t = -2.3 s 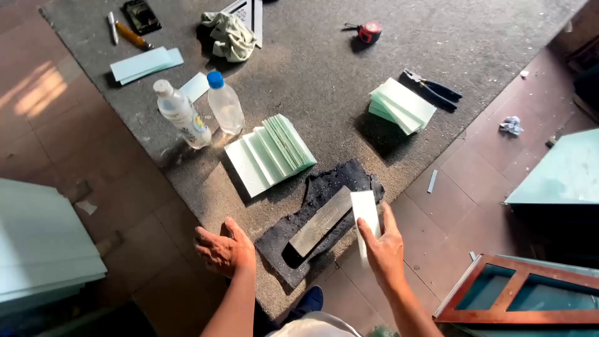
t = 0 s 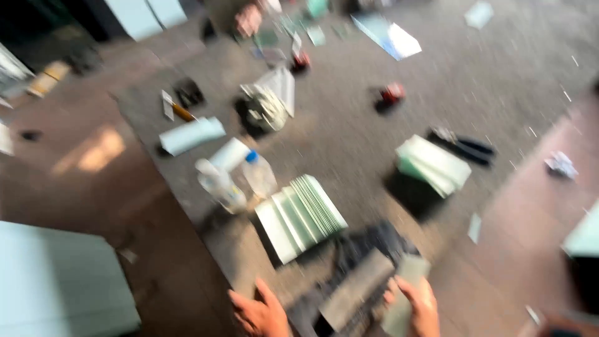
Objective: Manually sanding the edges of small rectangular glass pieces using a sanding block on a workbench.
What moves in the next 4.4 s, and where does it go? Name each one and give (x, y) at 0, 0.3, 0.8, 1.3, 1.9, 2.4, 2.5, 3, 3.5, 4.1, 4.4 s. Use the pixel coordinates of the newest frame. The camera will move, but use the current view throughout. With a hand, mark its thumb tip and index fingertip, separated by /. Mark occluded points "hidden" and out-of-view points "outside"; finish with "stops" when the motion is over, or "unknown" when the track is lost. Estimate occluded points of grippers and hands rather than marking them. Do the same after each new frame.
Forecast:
small rectangular glass piece: (405, 295) (381, 312) (379, 295) (365, 304) (384, 282) (358, 325) (359, 327) (353, 325) (378, 289) (361, 313) (366, 305)
left hand: (236, 296)/(204, 309) (254, 286)/(224, 303) (257, 287)/(223, 304) (255, 288)/(224, 303) (254, 289)/(223, 304) (257, 292)/(226, 303) (261, 297)/(220, 300) (266, 276)/(249, 244) (268, 264)/(250, 239) stops
right hand: (259, 281)/(228, 293) (392, 293)/(383, 302) (386, 281)/(396, 281) (370, 291)/(378, 290) (388, 267)/(399, 275) (359, 308)/(367, 318) (361, 310)/(368, 314) (351, 325)/(364, 328) (373, 288)/(394, 287) (354, 309)/(376, 304) (358, 307)/(374, 308)

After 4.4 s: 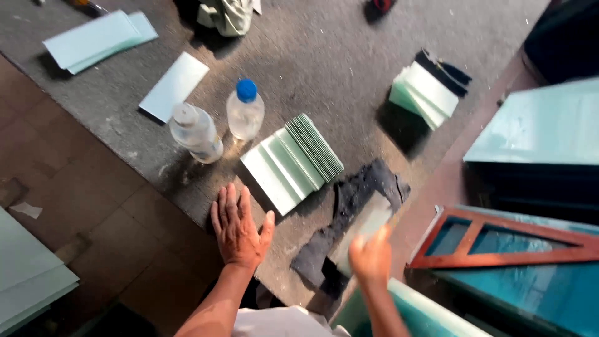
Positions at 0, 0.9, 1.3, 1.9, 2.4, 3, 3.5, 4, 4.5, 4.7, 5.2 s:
small rectangular glass piece: (367, 236) (375, 219) (374, 213) (373, 205) (383, 213) (365, 228) (360, 241) (405, 224) (403, 269) (395, 279) (397, 293)
left hand: (271, 213)/(245, 188) (369, 128)/(344, 155) (450, 109)/(367, 8) (372, 86)/(372, 121) (251, 222)/(225, 196) (241, 196)/(199, 178) (251, 192)/(200, 174) (252, 194)/(200, 173) (327, 258)/(326, 237) (379, 243)/(368, 211) (381, 241)/(385, 230)
right hand: (361, 239)/(374, 237) (373, 221)/(382, 216) unknown

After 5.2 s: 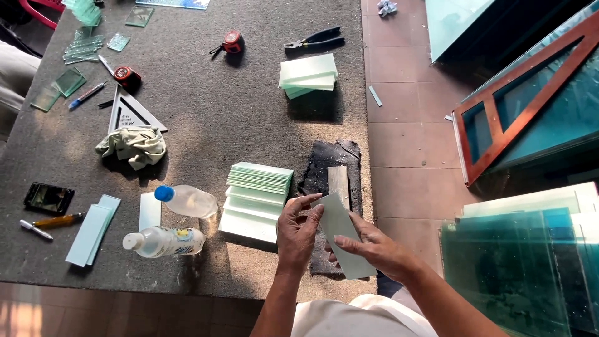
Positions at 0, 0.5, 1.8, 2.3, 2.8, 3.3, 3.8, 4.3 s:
small rectangular glass piece: (343, 236) (332, 225) (345, 204) (342, 97) (307, 59) (317, 64) stops
small rectangular glass piece: hidden hidden hidden hidden hidden hidden (262, 170) (302, 133)
right hand: (338, 240)/(343, 210) (335, 244)/(322, 206) (341, 198)/(352, 187) (341, 83)/(339, 80) (302, 71)/(306, 50) (262, 183)/(261, 162) (251, 182)/(255, 163) (299, 124)/(313, 132)

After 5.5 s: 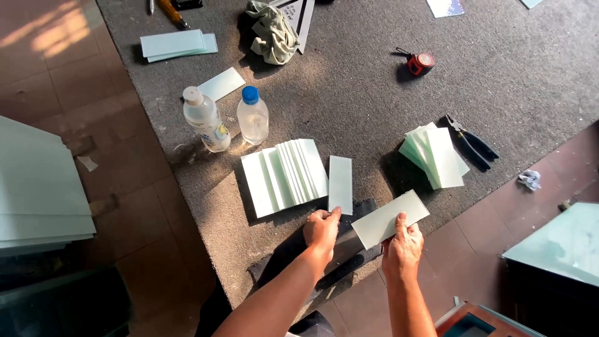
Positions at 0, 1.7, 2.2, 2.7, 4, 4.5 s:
small rectangular glass piece: (390, 219) hidden (333, 294) (343, 319) (339, 261) (347, 259)
small rectangular glass piece: (341, 185) (319, 163) stops
labelled plastic bottle with white cap: (207, 121) (211, 117) (245, 209) (281, 261) (242, 205) (199, 138)
left hand: (339, 207)/(335, 223) (231, 130)/(198, 100) (247, 235)/(250, 197) (269, 281)/(269, 253) (258, 225)/(243, 189) (216, 144)/(186, 125)

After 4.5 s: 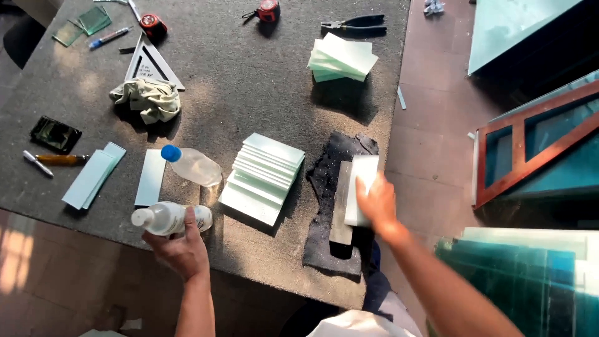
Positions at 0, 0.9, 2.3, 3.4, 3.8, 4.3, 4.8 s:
small rectangular glass piece: (361, 190) (358, 231) (361, 190) (354, 205) (350, 224) (357, 206) (362, 220)
left hand: (190, 211)/(155, 220) (204, 253)/(206, 269) (208, 249)/(208, 266) (207, 252)/(206, 273) stops
right hand: (363, 184)/(373, 188) (352, 211)/(363, 216) (358, 187)/(371, 179) (353, 206)/(363, 205) (348, 213)/(358, 213) (354, 201)/(365, 198) (361, 209)/(369, 211)

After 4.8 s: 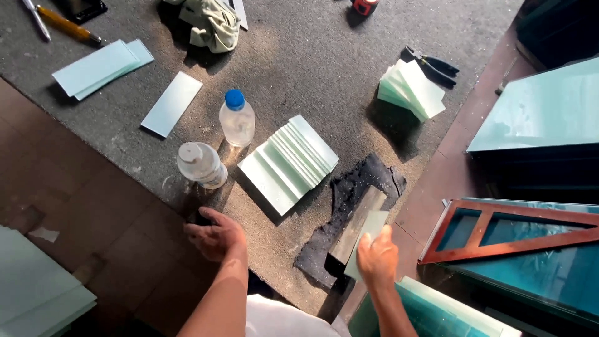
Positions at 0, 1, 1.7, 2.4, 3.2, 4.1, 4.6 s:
small rectangular glass piece: (367, 245) (362, 222) (383, 245) (386, 224) (362, 244) (376, 218) (362, 238)
left hand: (198, 210)/(185, 225) (201, 209)/(192, 224) (199, 211)/(186, 225) (200, 211)/(192, 226) (201, 211)/(196, 227) (211, 213)/(197, 229) (216, 217)/(204, 234)
right hand: (372, 236)/(377, 240) (360, 231)/(369, 219) (385, 242)/(384, 226) (391, 226)/(382, 228) (366, 242)/(368, 253) (377, 209)/(381, 222) (366, 224)/(371, 236)

